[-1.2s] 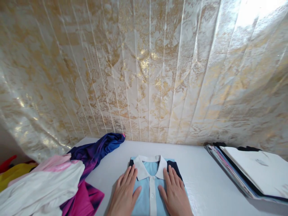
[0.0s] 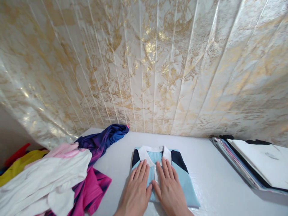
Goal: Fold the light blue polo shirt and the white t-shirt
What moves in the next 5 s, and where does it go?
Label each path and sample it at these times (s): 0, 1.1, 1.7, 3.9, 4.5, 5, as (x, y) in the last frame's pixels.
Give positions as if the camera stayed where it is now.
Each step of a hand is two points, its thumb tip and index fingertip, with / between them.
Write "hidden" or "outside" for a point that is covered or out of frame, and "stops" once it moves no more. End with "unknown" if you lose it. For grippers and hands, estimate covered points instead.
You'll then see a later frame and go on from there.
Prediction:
light blue polo shirt: (158, 177) (158, 177) (160, 181) outside outside outside
left hand: (149, 182)/(151, 165) (141, 171)/(138, 157) (135, 173)/(135, 161) (283, 181)/(274, 164) outside/(271, 175) (204, 196)/(206, 192)
right hand: (152, 179)/(156, 163) (166, 167)/(168, 156) (183, 169)/(183, 157) unknown

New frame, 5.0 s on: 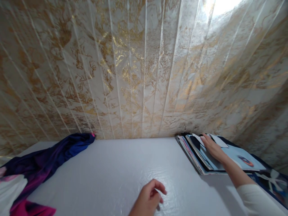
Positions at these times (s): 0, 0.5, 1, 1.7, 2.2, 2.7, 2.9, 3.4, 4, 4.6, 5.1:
white t-shirt: (10, 191) (10, 191) (10, 191) (10, 191) (10, 191) (10, 191) outside outside (112, 199) outside (115, 184)
left hand: (161, 197)/(164, 192) (144, 199)/(145, 201) (142, 201)/(145, 202) (141, 203)/(145, 202) (138, 211)/(148, 204) outside/(27, 200) outside (83, 184)/(94, 181) (70, 155)/(81, 155) outside (68, 110)/(72, 113)
right hand: (203, 138)/(203, 135) (209, 161)/(211, 155) (210, 164)/(211, 169) (199, 157)/(204, 158) (182, 159)/(179, 159) (125, 190)/(124, 194) (126, 190)/(125, 193) outside/(101, 203) (159, 155)/(160, 159) (197, 144)/(193, 141) (167, 99)/(164, 99)

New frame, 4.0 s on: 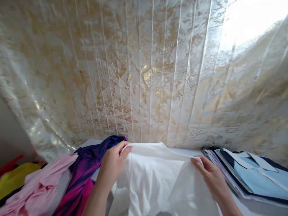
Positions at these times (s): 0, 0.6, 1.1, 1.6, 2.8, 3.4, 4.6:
white t-shirt: (160, 183) (164, 178) (168, 167) (160, 191) stops
left hand: (132, 146)/(133, 148) (108, 149)/(110, 143) (126, 117)/(125, 119) (138, 173)/(142, 166) outside outside outside
right hand: (191, 159)/(191, 165) (231, 151)/(226, 150) (196, 111)/(193, 111) (174, 191)/(171, 177) outside outside outside

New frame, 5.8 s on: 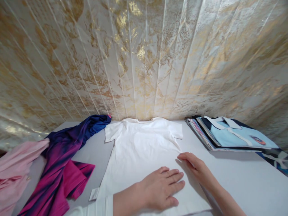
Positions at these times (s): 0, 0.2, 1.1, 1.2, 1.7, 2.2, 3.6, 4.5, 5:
left hand: (182, 203)/(186, 182) (181, 209)/(186, 192) (121, 124)/(124, 121) (121, 127)/(123, 125) (123, 124)/(123, 126) (125, 122)/(125, 119) (156, 138)/(154, 129) (148, 134)/(141, 125) (131, 128)/(129, 122)
right hand: (185, 159)/(178, 158) (184, 160)/(178, 158) (161, 127)/(158, 126) (162, 126)/(159, 124) (166, 125)/(165, 125) (170, 124)/(168, 121) (164, 124)/(160, 124) (156, 128)/(156, 123) (156, 128)/(156, 122)

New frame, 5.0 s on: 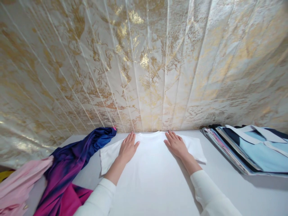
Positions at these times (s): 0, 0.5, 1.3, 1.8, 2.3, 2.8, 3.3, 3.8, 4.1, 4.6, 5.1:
white t-shirt: (153, 179) (153, 179) (153, 179) (153, 179) (153, 179) (158, 190) (158, 192) (156, 188) stops
left hand: (138, 142)/(135, 134) (135, 172)/(133, 157) (135, 210)/(137, 183) outside/(126, 214) outside outside outside outside outside outside outside
right hand: (166, 141)/(166, 134) (163, 179)/(161, 161) outside/(149, 193) outside outside outside outside outside outside outside outside/(185, 213)

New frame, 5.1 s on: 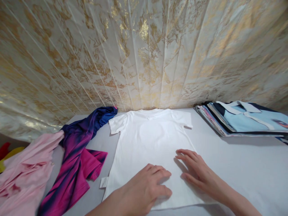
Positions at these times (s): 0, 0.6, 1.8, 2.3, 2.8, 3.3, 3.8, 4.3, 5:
left hand: (161, 195)/(172, 198) outside/(194, 202) unknown
right hand: (183, 172)/(175, 159) (188, 165)/(182, 150) (170, 123)/(168, 118) (164, 119)/(158, 119) (161, 120)/(161, 115) (161, 120)/(162, 114) (166, 122)/(166, 116) (165, 129)/(165, 121) (175, 157)/(173, 142)

